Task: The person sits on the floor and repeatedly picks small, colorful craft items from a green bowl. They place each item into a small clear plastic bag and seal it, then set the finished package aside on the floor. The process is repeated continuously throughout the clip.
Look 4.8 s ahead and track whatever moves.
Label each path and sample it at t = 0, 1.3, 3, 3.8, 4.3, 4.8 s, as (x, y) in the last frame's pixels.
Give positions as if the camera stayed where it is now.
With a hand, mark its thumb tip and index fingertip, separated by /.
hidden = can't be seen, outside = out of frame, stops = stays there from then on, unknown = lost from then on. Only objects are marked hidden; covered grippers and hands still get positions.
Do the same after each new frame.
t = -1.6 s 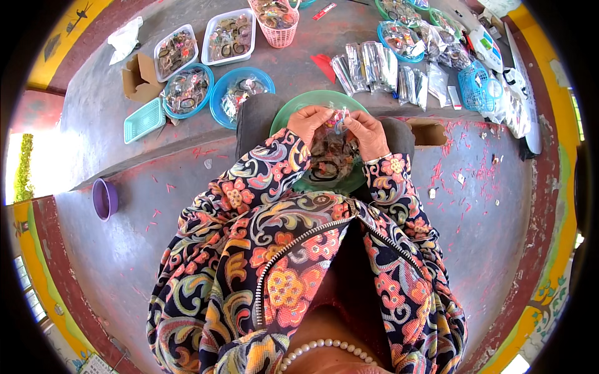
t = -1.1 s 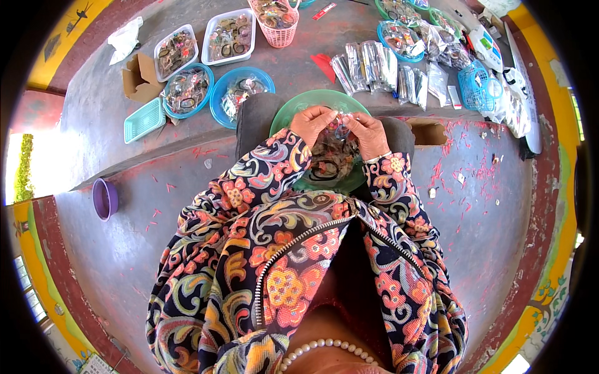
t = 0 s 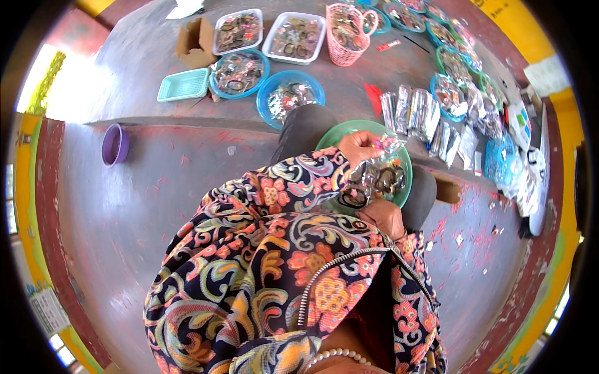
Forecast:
green plastic bowl: (363, 168) (364, 170) (361, 168) (364, 166) (365, 156) (360, 155)
bagged hair tie with pink and purple charms: (387, 148) (287, 101) hidden hidden hidden hidden
left hand: (378, 153)/(380, 147) (282, 96)/(289, 99) (340, 121)/(344, 109) (343, 112)/(344, 100) (381, 144)/(387, 149) (380, 219)/(374, 219)
right hand: (360, 215)/(367, 216) (364, 217)/(371, 218) (367, 227)/(365, 218) (380, 229)/(381, 219) (394, 185)/(394, 180) (389, 161)/(395, 154)

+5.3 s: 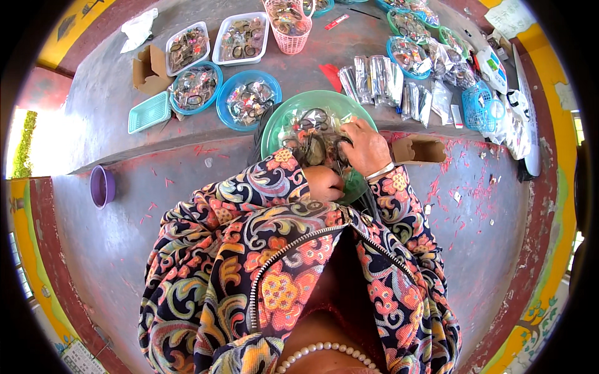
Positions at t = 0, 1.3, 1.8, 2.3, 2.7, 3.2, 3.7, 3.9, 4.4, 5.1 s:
bagged hair tie with blue and orange charms: (343, 150) (347, 103) (339, 112) (356, 129) (350, 125) (347, 126) (345, 131) (344, 131) (348, 133) (351, 129)
left hand: (342, 196)/(334, 194) (331, 107)/(333, 107) (324, 103)/(325, 105) (346, 131)/(346, 122) (341, 126)/(339, 117) (338, 120)/(338, 116) (340, 123)/(340, 120) (341, 124)/(340, 120) (342, 123)/(343, 124) (336, 116)/(337, 120)
right hand: (348, 142)/(347, 132) (366, 114)/(368, 118) (348, 125)/(347, 121) (364, 119)/(361, 115) (355, 123)/(354, 121) (356, 125)/(356, 121) (351, 134)/(352, 121) (352, 134)/(352, 120) (355, 130)/(357, 125) (371, 122)/(371, 120)

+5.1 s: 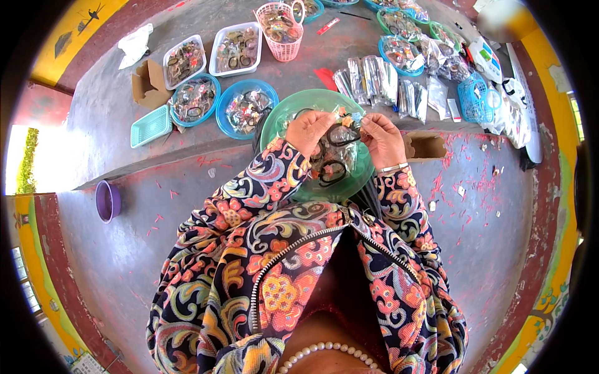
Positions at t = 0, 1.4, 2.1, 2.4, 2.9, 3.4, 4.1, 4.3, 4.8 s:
green plastic bowl: (317, 146) (318, 145) (334, 148) (337, 153) (337, 151) (334, 151) (326, 149) (328, 152) (322, 151)
bagged hair tie with blue and orange charms: (344, 128) (322, 109) (204, 124) (226, 124) (235, 114) hidden hidden hidden hidden
left hand: (332, 119)/(333, 122) (305, 103)/(316, 105) (195, 126)/(199, 124) (215, 125)/(219, 124) (229, 119)/(229, 114) (244, 124)/(244, 119) (322, 153)/(330, 136) (320, 157)/(333, 144) (310, 147)/(318, 140)
right hand: (367, 121)/(367, 120) (366, 125)/(375, 112) (386, 144)/(389, 130) (391, 150)/(394, 136) (389, 150)/(393, 136) (387, 152)/(393, 136) (377, 150)/(382, 128) (377, 145)/(380, 121) (366, 138)/(368, 116)

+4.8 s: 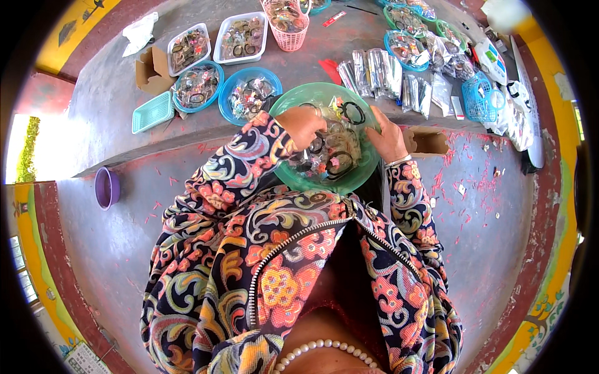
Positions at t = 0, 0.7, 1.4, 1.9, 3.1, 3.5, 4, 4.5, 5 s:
bagged hair tie with pink and yellow charms: (316, 140) (342, 102) (338, 107) (333, 109) (343, 120) (348, 121) (344, 125) (349, 120) (349, 121)
left hand: (313, 135)/(322, 128) (331, 100)/(329, 100) (327, 98)/(329, 99) (320, 94)/(325, 94) (337, 107)/(341, 107) (336, 111)/(341, 109) (336, 111)/(338, 111) (336, 107)/(338, 104) (332, 110)/(337, 109)
right hand: (370, 128)/(373, 107) (366, 107)/(362, 101) (351, 117)/(347, 118) (351, 116)/(348, 120) (349, 121)/(349, 118) (353, 120)/(354, 119) (345, 126)/(348, 124) (353, 123)/(353, 118) (360, 115)/(358, 110)

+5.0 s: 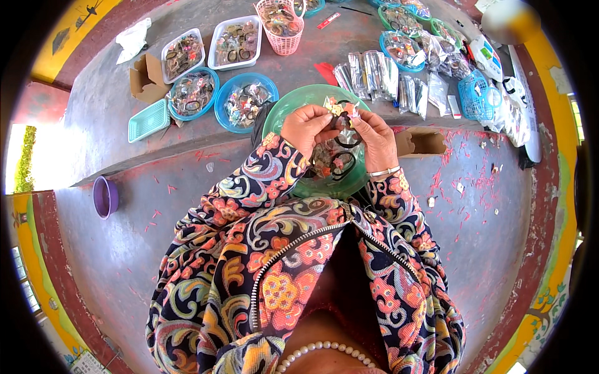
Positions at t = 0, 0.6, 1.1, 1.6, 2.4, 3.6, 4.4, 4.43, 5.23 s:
green plastic bowl: (319, 141) (319, 141) (319, 141) (319, 141) (332, 142) (333, 146) (323, 145) stops
bagged hair tie with pink and yellow charms: (345, 126) (345, 141) (343, 133) (344, 137) (229, 122) hidden hidden hidden hidden
bagged hair tie with yellow and orange charms: hidden hidden hidden hidden (310, 120) (310, 120) (325, 113) (326, 112) (334, 117)
left hand: (328, 115)/(333, 115) (342, 128)/(345, 124) (335, 118)/(336, 116) (336, 119)/(339, 120) (218, 120)/(218, 123) (259, 121)/(260, 119) (321, 110)/(321, 98) (320, 110)/(320, 98) (332, 102)/(335, 103)
right hand: (356, 120)/(353, 115) (352, 128)/(349, 126) (350, 128)/(349, 127) (351, 129)/(349, 124) (381, 138)/(385, 117) (383, 143)/(387, 121) (370, 140)/(374, 116) (369, 140)/(374, 116) (363, 138)/(372, 116)

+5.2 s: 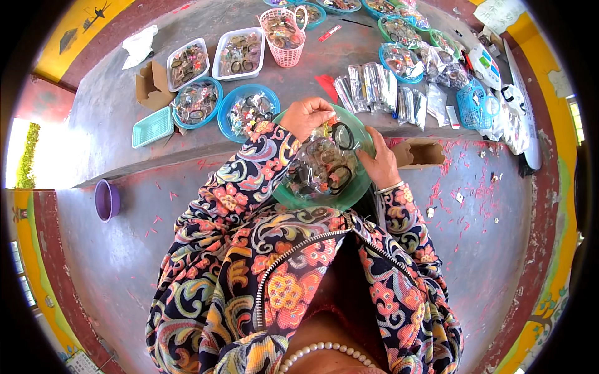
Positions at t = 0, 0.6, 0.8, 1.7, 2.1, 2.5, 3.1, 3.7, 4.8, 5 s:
bagged hair tie with yellow and orange charms: (333, 129) (341, 136) (341, 134) (335, 137) (341, 147) (341, 150) (339, 141) (339, 135) (336, 128) (333, 121)
left hand: (331, 115)/(334, 115) (336, 122)/(337, 119) (338, 132)/(341, 129) (333, 128)/(335, 130) (342, 146)/(343, 139) (343, 149)/(341, 149) (340, 136)/(339, 135) (339, 142)/(337, 138) (332, 126)/(333, 127) (328, 121)/(330, 121)
right hand: (362, 150)/(370, 127) (344, 132)/(341, 128) (347, 130)/(345, 123) (349, 130)/(347, 125) (353, 130)/(351, 129) (353, 130)/(350, 129) (351, 131)/(350, 128) (351, 130)/(349, 125) (345, 135)/(344, 132) (355, 131)/(363, 117)

